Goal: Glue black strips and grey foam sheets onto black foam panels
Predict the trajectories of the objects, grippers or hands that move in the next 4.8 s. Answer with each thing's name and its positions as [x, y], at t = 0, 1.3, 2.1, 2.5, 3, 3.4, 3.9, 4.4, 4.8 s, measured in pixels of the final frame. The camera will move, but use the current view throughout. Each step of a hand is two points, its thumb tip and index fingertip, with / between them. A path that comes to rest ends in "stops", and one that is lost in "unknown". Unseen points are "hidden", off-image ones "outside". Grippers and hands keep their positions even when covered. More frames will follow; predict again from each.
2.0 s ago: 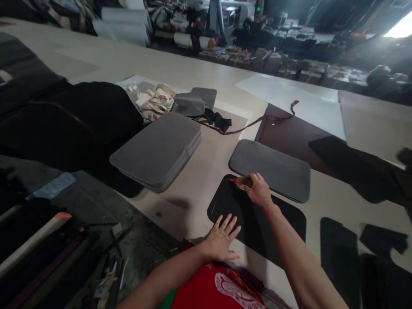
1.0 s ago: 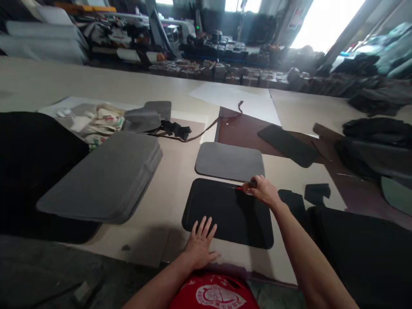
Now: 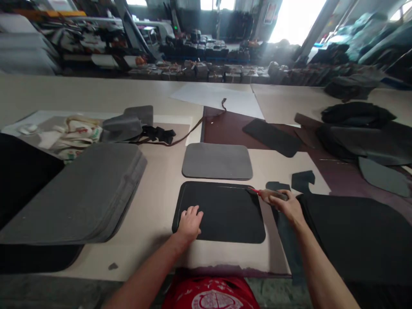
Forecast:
glue bottle with red nozzle: [271, 197] [230, 186] [230, 187] [230, 189] [269, 202] [272, 203] [274, 204] [278, 220] [271, 200]
left hand: [199, 232]/[203, 214] [199, 235]/[201, 206] [199, 235]/[201, 205] [199, 236]/[201, 206] [199, 234]/[201, 203] stops
right hand: [269, 197]/[274, 193] [229, 188]/[232, 183] [229, 189]/[233, 185] [228, 192]/[232, 188] [269, 203]/[274, 201] unknown

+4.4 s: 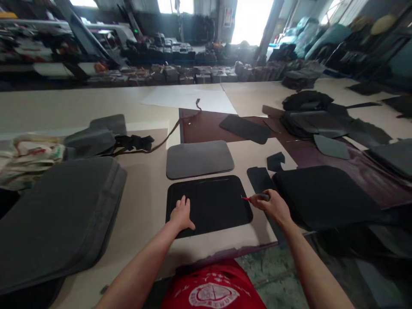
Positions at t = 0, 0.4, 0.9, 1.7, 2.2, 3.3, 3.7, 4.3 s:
glue bottle with red nozzle: [259, 199] [252, 183] [256, 190] [269, 227] [249, 231] [190, 231] [201, 228] [199, 228]
left hand: [193, 230]/[188, 199] [193, 230]/[189, 200] [193, 230]/[189, 200] [193, 228]/[190, 199] [191, 209]/[190, 202] [184, 205]/[191, 196] stops
right hand: [257, 200]/[262, 196] [250, 183]/[255, 180] [253, 191]/[258, 188] [268, 229]/[272, 223] [249, 236]/[251, 229] [193, 236]/[192, 228] [203, 233]/[203, 225] [201, 231]/[205, 222]

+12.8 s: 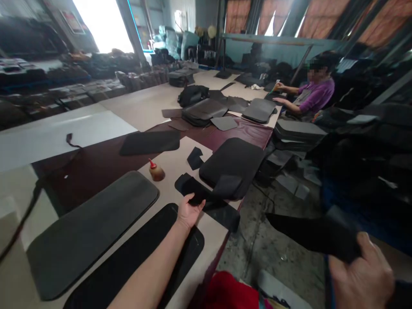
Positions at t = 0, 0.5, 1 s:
long black strip: [315, 233] [308, 228] [302, 220]
left hand: [195, 194]/[196, 192] [190, 184]/[187, 182] [204, 193]/[196, 184]
right hand: [334, 246]/[356, 228] [319, 237]/[331, 219] [322, 216]/[308, 214]

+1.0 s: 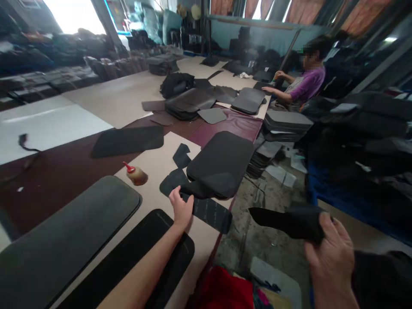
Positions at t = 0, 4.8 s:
long black strip: [295, 221] outside
left hand: [192, 196]/[182, 187] outside
right hand: [315, 217]/[301, 214] [223, 256]/[224, 254]

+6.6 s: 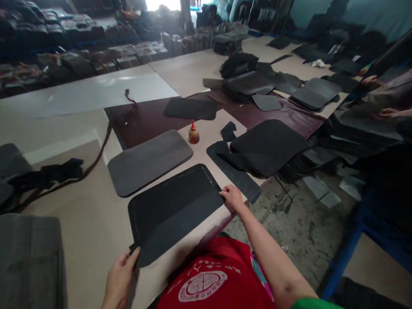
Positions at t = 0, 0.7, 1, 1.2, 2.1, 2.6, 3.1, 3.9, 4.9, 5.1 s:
long black strip: [182, 223] [183, 223] [183, 224] [185, 223] [189, 219] [189, 219] [189, 218] [189, 219] [185, 219] [185, 220]
left hand: [140, 247]/[138, 248] [142, 248]/[140, 249] [141, 250]/[140, 250] [136, 251]/[141, 250] [137, 245]/[138, 248] [138, 247]/[139, 249] [138, 247]/[138, 250] [136, 248]/[136, 252] [131, 251]/[134, 247] [132, 249]/[136, 244]

